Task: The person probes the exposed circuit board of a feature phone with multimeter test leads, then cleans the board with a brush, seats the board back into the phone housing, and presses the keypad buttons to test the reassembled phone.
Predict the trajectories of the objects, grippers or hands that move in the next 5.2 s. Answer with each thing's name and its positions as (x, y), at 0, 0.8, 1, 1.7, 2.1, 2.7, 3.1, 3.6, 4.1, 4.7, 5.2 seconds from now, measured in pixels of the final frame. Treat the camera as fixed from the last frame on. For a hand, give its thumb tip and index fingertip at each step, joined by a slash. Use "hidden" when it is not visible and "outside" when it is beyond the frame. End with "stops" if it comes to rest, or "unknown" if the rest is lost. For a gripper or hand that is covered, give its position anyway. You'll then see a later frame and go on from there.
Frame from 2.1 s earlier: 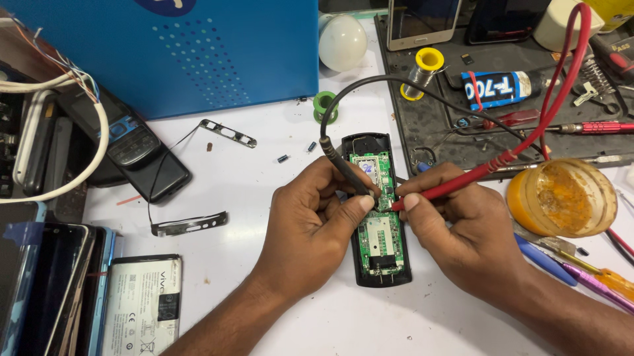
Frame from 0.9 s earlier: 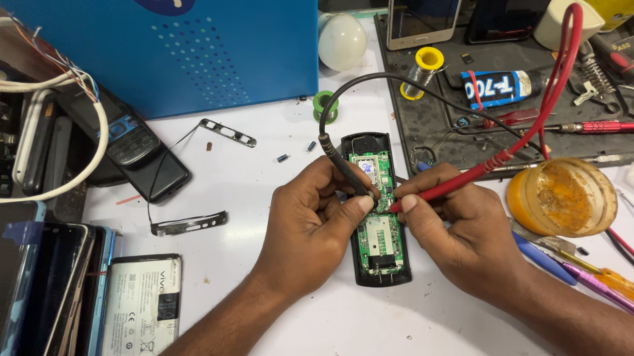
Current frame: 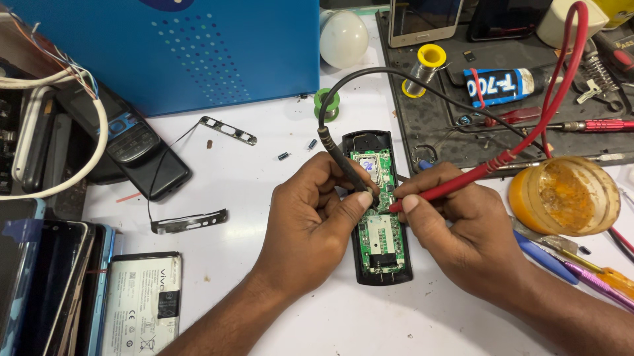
black multimeter probe: (345, 165) (343, 164) (344, 164) (342, 163) (349, 171) (356, 173) stops
red multimeter probe: (450, 185) (451, 185) (451, 185) (456, 183) (452, 187) (444, 186) (443, 185) (442, 187) (442, 193) (442, 195) (451, 194)
left hand: (366, 198)/(368, 185) (362, 198)/(363, 187) (364, 197)/(365, 185) (363, 197)/(361, 183) (366, 207)/(366, 192) (370, 211)/(371, 197) stops
right hand: (411, 203)/(405, 198) (409, 203)/(405, 196) (407, 203)/(403, 197) (417, 199)/(410, 195) (419, 207)/(412, 210) (407, 211)/(403, 209) (405, 210)/(402, 206) (406, 212)/(403, 208) (407, 218)/(402, 215) (405, 224)/(403, 221) (415, 220)/(413, 217)

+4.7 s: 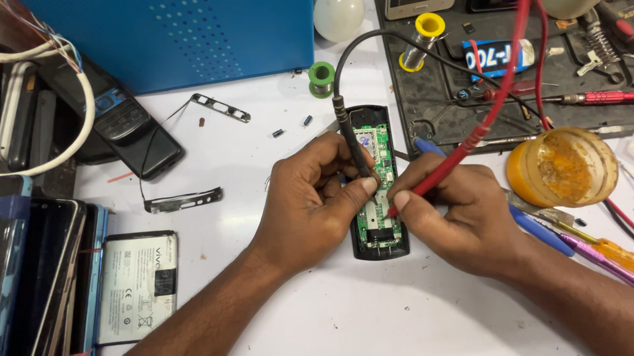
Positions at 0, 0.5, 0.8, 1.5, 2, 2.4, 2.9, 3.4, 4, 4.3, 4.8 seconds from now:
black multimeter probe: (354, 147) (352, 146) (353, 147) (348, 142) (356, 154) (355, 153) (358, 154) (361, 154) (355, 132) (346, 126) (345, 132)
red multimeter probe: (440, 172) (449, 170) (451, 165) (449, 169) (437, 172) (436, 172) (437, 171) (437, 171) (458, 161) (473, 158) (455, 164)
left hand: (370, 186)/(371, 169) (370, 187)/(368, 172) (367, 186)/(368, 170) (363, 185)/(361, 167) (369, 199)/(367, 180) (366, 200)/(366, 181) (366, 195)/(364, 179) (368, 197)/(366, 181) (365, 181)/(365, 154) (356, 172)/(358, 148) (357, 178)/(357, 156)
right hand: (402, 202)/(400, 199) (412, 198)/(411, 195) (412, 192)/(413, 191) (416, 195)/(418, 203) (408, 199)/(409, 205) (407, 199)/(408, 205) (407, 198)/(408, 204) (408, 197)/(407, 203) (417, 185)/(415, 186) (433, 171)/(427, 175) (418, 193)/(418, 196)

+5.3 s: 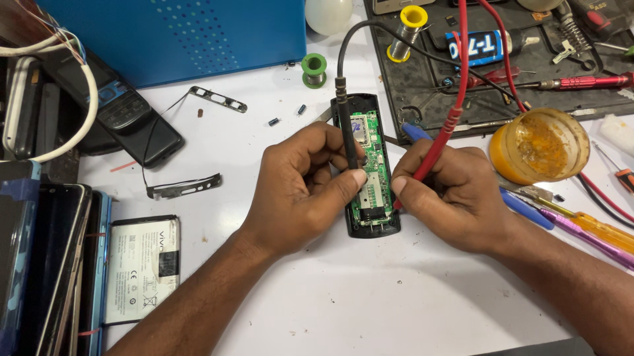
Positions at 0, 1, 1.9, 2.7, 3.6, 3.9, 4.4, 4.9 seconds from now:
black multimeter probe: (348, 135) (333, 100) (316, 91) (292, 114) (291, 101) stops
red multimeter probe: (432, 156) (438, 119) (341, 95) (308, 116) (316, 86) stops
blue cleaning brush: (513, 202) (513, 202) (513, 202) (450, 159) (428, 208) (433, 196) (436, 216) (428, 228)
left hand: (357, 179)/(357, 161) (335, 141)/(347, 118) (331, 134)/(326, 89) (306, 130)/(278, 78) (355, 173)/(354, 161) (355, 173)/(355, 164) (352, 189)/(352, 166) (341, 176)/(343, 142)
right hand: (402, 184)/(402, 188) (405, 136)/(400, 141) (335, 70)/(342, 130) (442, 161)/(453, 160) (457, 221)/(431, 197) (460, 208)/(442, 189) (463, 231)/(448, 215) (453, 244)/(435, 223)

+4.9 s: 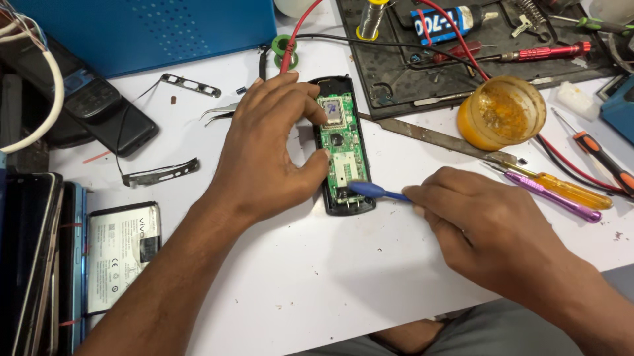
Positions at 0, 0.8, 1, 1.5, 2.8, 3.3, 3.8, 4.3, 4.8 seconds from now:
blue cleaning brush: (402, 198) (383, 111) (390, 132) (414, 163) (451, 179) (395, 219) (365, 195) (362, 196) (406, 170)
opened feature phone with green circuit board: (341, 144) (344, 146) (344, 146) (358, 157) (371, 163) stops
left hand: (318, 157)/(318, 123) (329, 163)/(319, 75) (330, 163)/(318, 76) (341, 161)/(311, 86) (346, 212)/(323, 167) (351, 216)/(319, 176) (353, 223)/(321, 176) (355, 226)/(324, 178) (351, 217)/(328, 158)
right hand: (427, 214)/(410, 195) (396, 124)/(393, 117) (405, 146)/(399, 137) (432, 177)/(430, 164) (473, 211)/(461, 193) (432, 244)/(413, 224) (406, 234)/(380, 204) (407, 239)/(382, 208) (439, 195)/(419, 176)

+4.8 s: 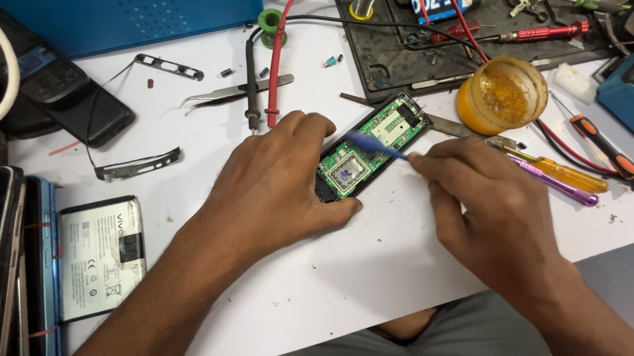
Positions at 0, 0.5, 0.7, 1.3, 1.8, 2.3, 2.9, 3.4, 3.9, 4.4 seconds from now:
blue cleaning brush: (403, 156) (400, 168) (424, 146) (427, 128) (428, 157) (428, 174) (408, 193) (439, 171) (459, 170) (470, 170)
opened feature phone with green circuit board: (371, 147) (369, 149) (368, 150) (368, 150) (368, 151) (367, 150) (369, 151) (361, 154) (348, 160) (342, 172)
left hand: (345, 207)/(320, 145) (346, 207)/(315, 162) (347, 207)/(314, 162) (346, 204)/(312, 163) (346, 206)/(312, 165) (345, 203)/(311, 165) (362, 202)/(336, 135) (343, 191)/(331, 140) (334, 190)/(325, 139) (337, 201)/(332, 147)
right hand: (435, 182)/(416, 162) (436, 193)/(417, 170) (446, 180)/(431, 159) (448, 163)/(434, 144) (453, 182)/(438, 161) (463, 202)/(445, 176) (437, 228)/(419, 201) (462, 205)/(449, 180) (471, 191)/(465, 172) (469, 184)/(477, 165)

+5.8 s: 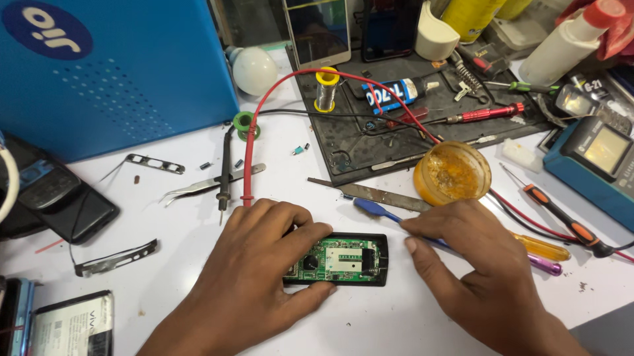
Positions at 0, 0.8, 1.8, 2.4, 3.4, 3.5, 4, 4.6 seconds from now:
blue cleaning brush: (408, 225) (367, 225) stops
opened feature phone with green circuit board: (319, 259) (334, 260) (343, 260) (346, 255) (349, 250) (349, 249) (342, 250) (331, 255)
small black rectangular phone part: (368, 260) (359, 259) (345, 274) (352, 283) (337, 306) (335, 309) (425, 254) (403, 280)
left hand: (326, 290)/(325, 234) (337, 295)/(332, 243) (325, 260)/(324, 261) (347, 275)/(326, 256) (364, 275)/(347, 238) (363, 273)/(350, 230) (359, 280)/(345, 226) (344, 282)/(325, 233)
right hand: (412, 247)/(413, 227) (380, 267)/(388, 243) (391, 245)/(395, 238) (402, 255)/(403, 247) (383, 272)/(380, 260) (402, 282)/(399, 267) (468, 235)/(464, 228) (424, 264)/(411, 244)

